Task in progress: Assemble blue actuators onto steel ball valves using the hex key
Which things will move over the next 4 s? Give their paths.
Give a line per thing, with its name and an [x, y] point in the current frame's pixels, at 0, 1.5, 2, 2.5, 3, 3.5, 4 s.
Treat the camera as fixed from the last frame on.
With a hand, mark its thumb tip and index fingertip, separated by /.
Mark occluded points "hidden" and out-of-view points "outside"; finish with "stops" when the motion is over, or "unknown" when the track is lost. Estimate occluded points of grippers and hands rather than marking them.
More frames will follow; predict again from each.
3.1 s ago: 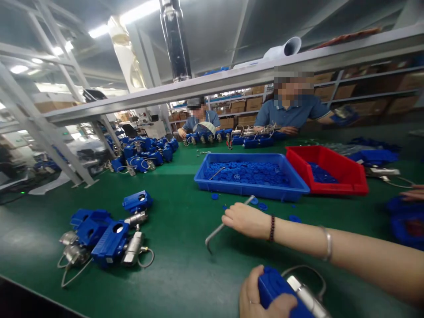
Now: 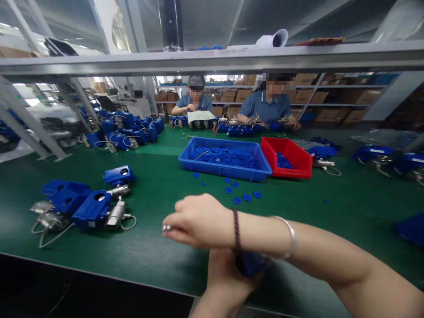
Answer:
steel L-shaped hex key: [178, 230] [237, 217] [237, 217] [237, 217] [237, 217] [237, 217] [262, 218]
blue actuator with steel ball valve: [252, 263] hidden [243, 257] [245, 262] stops
right hand: [168, 240]/[175, 235] [310, 196]/[314, 193] [253, 232]/[248, 233] [239, 231]/[239, 233] [235, 235]/[235, 230] [238, 225]/[236, 227] [270, 229]/[259, 221]

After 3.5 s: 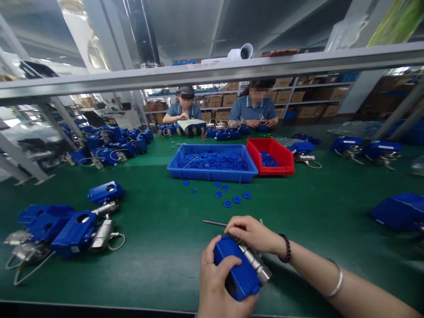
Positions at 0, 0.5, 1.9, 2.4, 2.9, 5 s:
steel L-shaped hex key: [222, 223] [250, 220] [245, 223] [245, 223] [245, 223] hidden
blue actuator with steel ball valve: [238, 267] [239, 276] [244, 267] [284, 237] [329, 204] [329, 204]
blue actuator with steel ball valve: [79, 233] [79, 233] [79, 233] [86, 230] [147, 238] hidden
left hand: [241, 291]/[238, 263] [244, 297]/[240, 265] [250, 292]/[228, 251] [103, 224]/[87, 214] [146, 239]/[138, 224] unknown
right hand: [226, 230]/[226, 232] [258, 230]/[249, 222] [260, 265]/[249, 240] unknown

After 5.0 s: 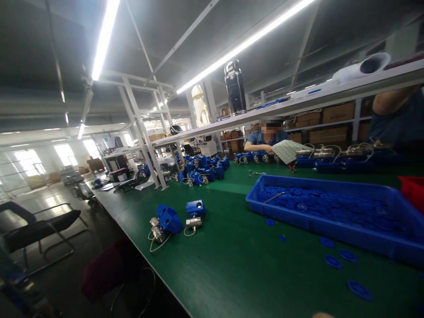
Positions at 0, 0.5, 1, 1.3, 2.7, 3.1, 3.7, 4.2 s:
steel L-shaped hex key: hidden hidden outside outside [256, 312] outside outside outside

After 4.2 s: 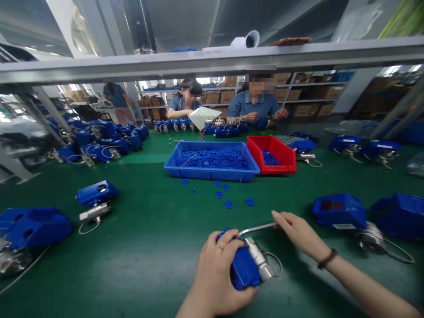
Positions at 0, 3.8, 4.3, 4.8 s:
steel L-shaped hex key: [261, 228] [234, 212] [208, 217] [179, 222]
blue actuator with steel ball valve: [244, 262] hidden hidden [257, 273]
right hand: [271, 211]/[275, 228] [190, 198]/[188, 195] unknown

